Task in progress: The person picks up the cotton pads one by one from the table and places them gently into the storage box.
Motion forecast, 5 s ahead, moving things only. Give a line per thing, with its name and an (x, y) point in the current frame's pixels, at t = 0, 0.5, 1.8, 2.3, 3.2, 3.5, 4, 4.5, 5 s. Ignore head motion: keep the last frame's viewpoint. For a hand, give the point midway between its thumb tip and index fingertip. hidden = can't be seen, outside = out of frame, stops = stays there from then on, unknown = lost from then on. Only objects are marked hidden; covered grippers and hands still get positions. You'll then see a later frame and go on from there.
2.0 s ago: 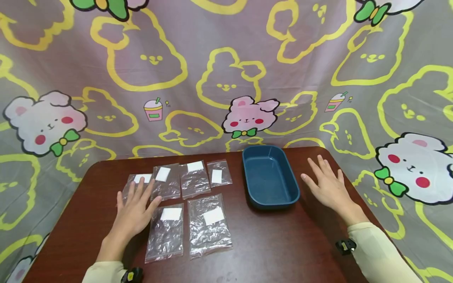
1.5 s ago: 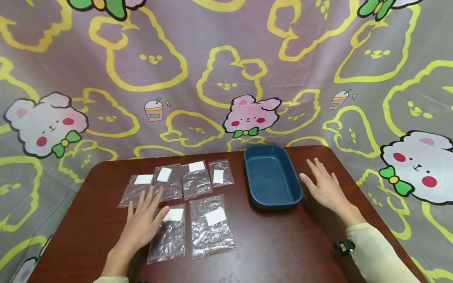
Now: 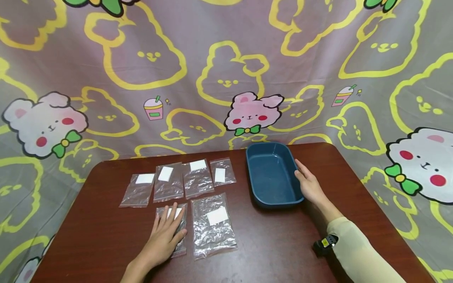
clear zip bag with white cotton pad: (171, 230) (171, 228) (161, 209) (163, 200) (186, 191) (204, 186) (230, 179) (258, 171) (277, 169)
left hand: (185, 219) (180, 216) (166, 190) (168, 182) (194, 175) (211, 172) (240, 164) (267, 159) (285, 158)

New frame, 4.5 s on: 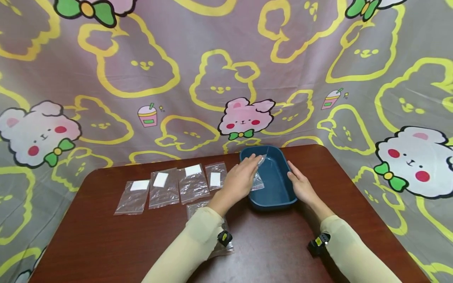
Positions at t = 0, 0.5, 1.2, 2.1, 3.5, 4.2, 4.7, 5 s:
clear zip bag with white cotton pad: (252, 175) (271, 172) (273, 173) (270, 189) (264, 185) stops
large clear zip bag with white cotton pad: (205, 224) (205, 224) (205, 224) (205, 224) (205, 224) (205, 224) (216, 236) (215, 235)
left hand: (261, 162) (278, 161) (280, 162) (280, 166) (228, 186) (215, 204) (221, 215) (219, 215)

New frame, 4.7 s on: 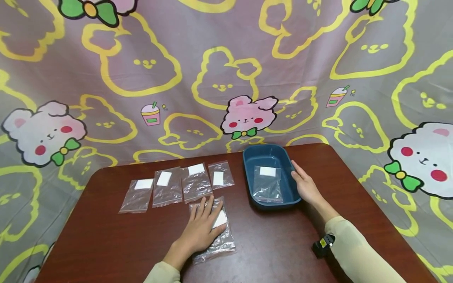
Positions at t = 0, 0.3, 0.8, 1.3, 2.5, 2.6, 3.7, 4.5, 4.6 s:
large clear zip bag with white cotton pad: (212, 230) (212, 230) (211, 229) (211, 229) (211, 225) (211, 222) hidden (218, 193) (224, 191)
left hand: (224, 214) (222, 214) (221, 214) (220, 213) (220, 205) (219, 202) unknown

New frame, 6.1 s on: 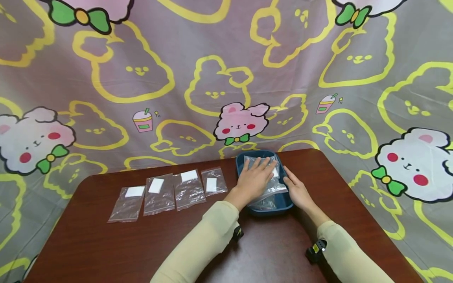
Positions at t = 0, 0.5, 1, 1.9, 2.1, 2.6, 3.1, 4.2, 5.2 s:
large clear zip bag with white cotton pad: (262, 181) (263, 181) (265, 182) (263, 190) stops

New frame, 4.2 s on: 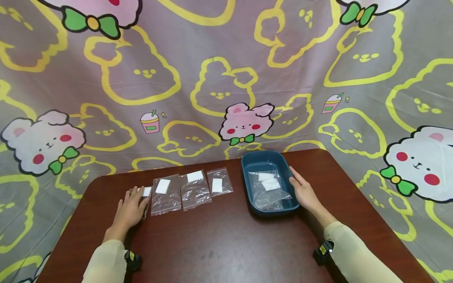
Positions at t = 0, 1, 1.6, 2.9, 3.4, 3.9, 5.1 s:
small clear zip bag with white cotton pad: (137, 202) (136, 203) (136, 203) (128, 190) (122, 182) (125, 178) (157, 171)
left hand: (145, 192) (143, 194) (139, 194) (131, 181) (123, 171) (126, 166) (160, 157)

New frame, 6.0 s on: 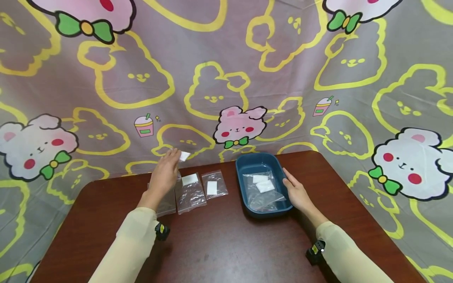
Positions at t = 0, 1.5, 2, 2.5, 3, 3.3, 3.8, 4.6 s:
small clear zip bag with white cotton pad: (175, 170) (215, 164) (233, 163) (250, 164) (261, 164) (262, 164) (263, 166) (264, 174)
left hand: (178, 156) (220, 150) (239, 151) (256, 152) (267, 152) (268, 153) (270, 156) (272, 159)

